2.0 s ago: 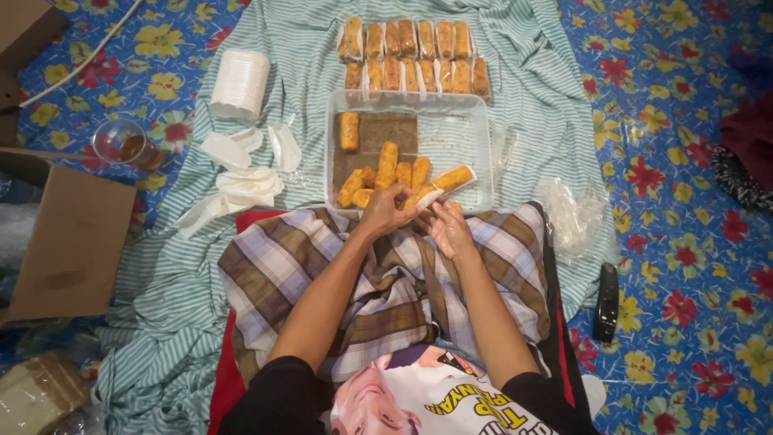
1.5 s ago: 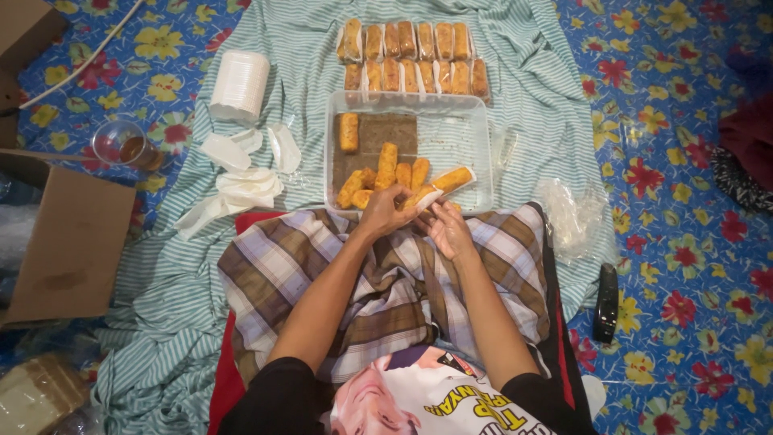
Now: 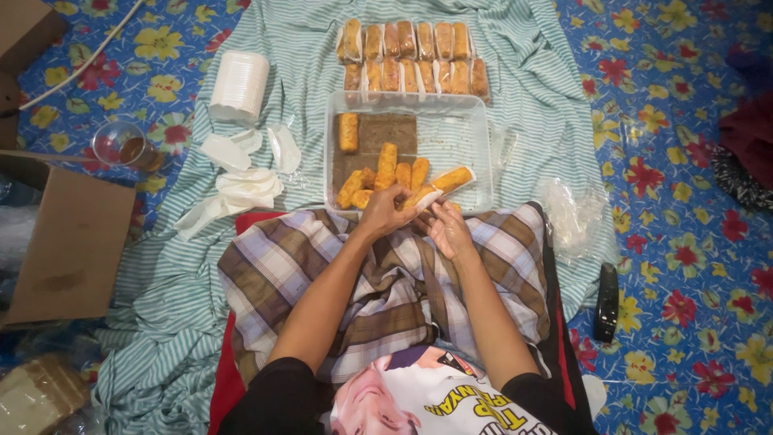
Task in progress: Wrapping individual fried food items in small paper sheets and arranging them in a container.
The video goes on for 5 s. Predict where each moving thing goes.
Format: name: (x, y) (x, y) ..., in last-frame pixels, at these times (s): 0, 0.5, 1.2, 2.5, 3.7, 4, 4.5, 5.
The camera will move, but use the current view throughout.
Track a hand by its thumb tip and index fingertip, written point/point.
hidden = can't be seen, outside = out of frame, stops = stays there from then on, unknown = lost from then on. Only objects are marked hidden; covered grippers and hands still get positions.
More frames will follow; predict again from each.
fried roll in white paper and clear wrapper: (423, 198) (423, 198) (422, 196) (430, 197) (436, 196) stops
right hand: (434, 204)/(432, 195) (433, 204)/(432, 194) (437, 200)/(440, 185) (431, 198)/(429, 201) (439, 194)/(436, 187) (442, 193)/(438, 186) (448, 190)/(444, 182) (448, 189)/(442, 181)

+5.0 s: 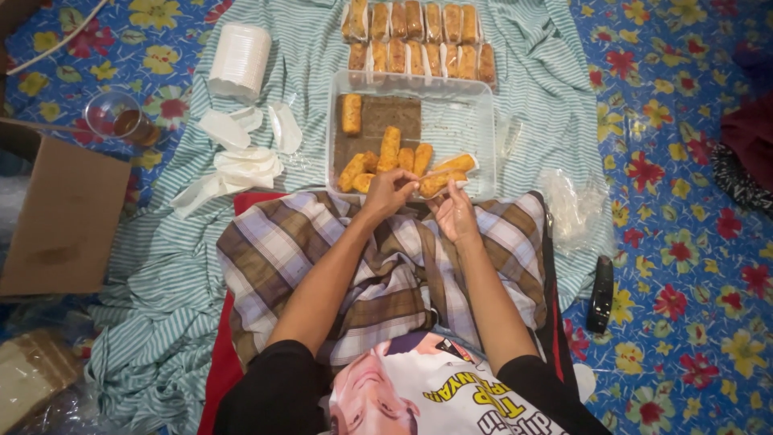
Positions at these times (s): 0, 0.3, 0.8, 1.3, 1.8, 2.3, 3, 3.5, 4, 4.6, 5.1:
left hand: (416, 188)/(418, 181) (414, 187)/(416, 182) (412, 191)/(414, 184) (412, 188)/(413, 183) (409, 178)/(404, 181) (409, 178)/(407, 169) (408, 177)/(402, 167) (407, 176)/(400, 185) (410, 179)/(400, 184) (404, 179)/(400, 181) (405, 177)/(401, 171)

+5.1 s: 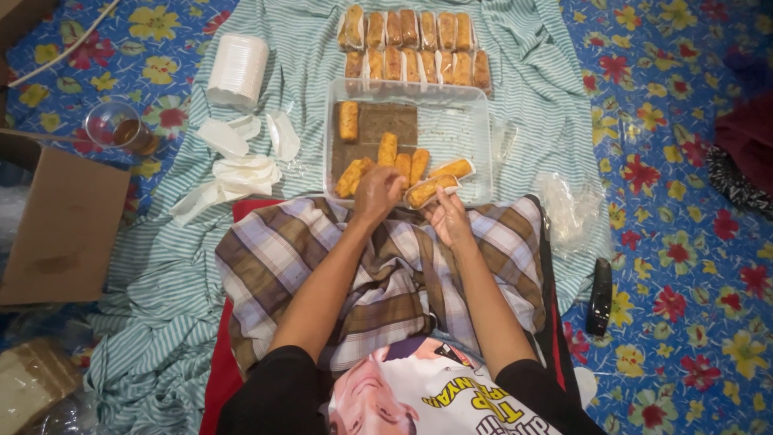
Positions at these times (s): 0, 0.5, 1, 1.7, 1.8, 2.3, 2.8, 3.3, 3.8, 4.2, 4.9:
left hand: (403, 181)/(398, 176) (407, 182)/(398, 186) (410, 185)/(398, 187) (405, 186)/(401, 184) (404, 185)/(400, 183) (404, 186)/(401, 184) (410, 185)/(397, 191) (405, 181)/(398, 188) stops

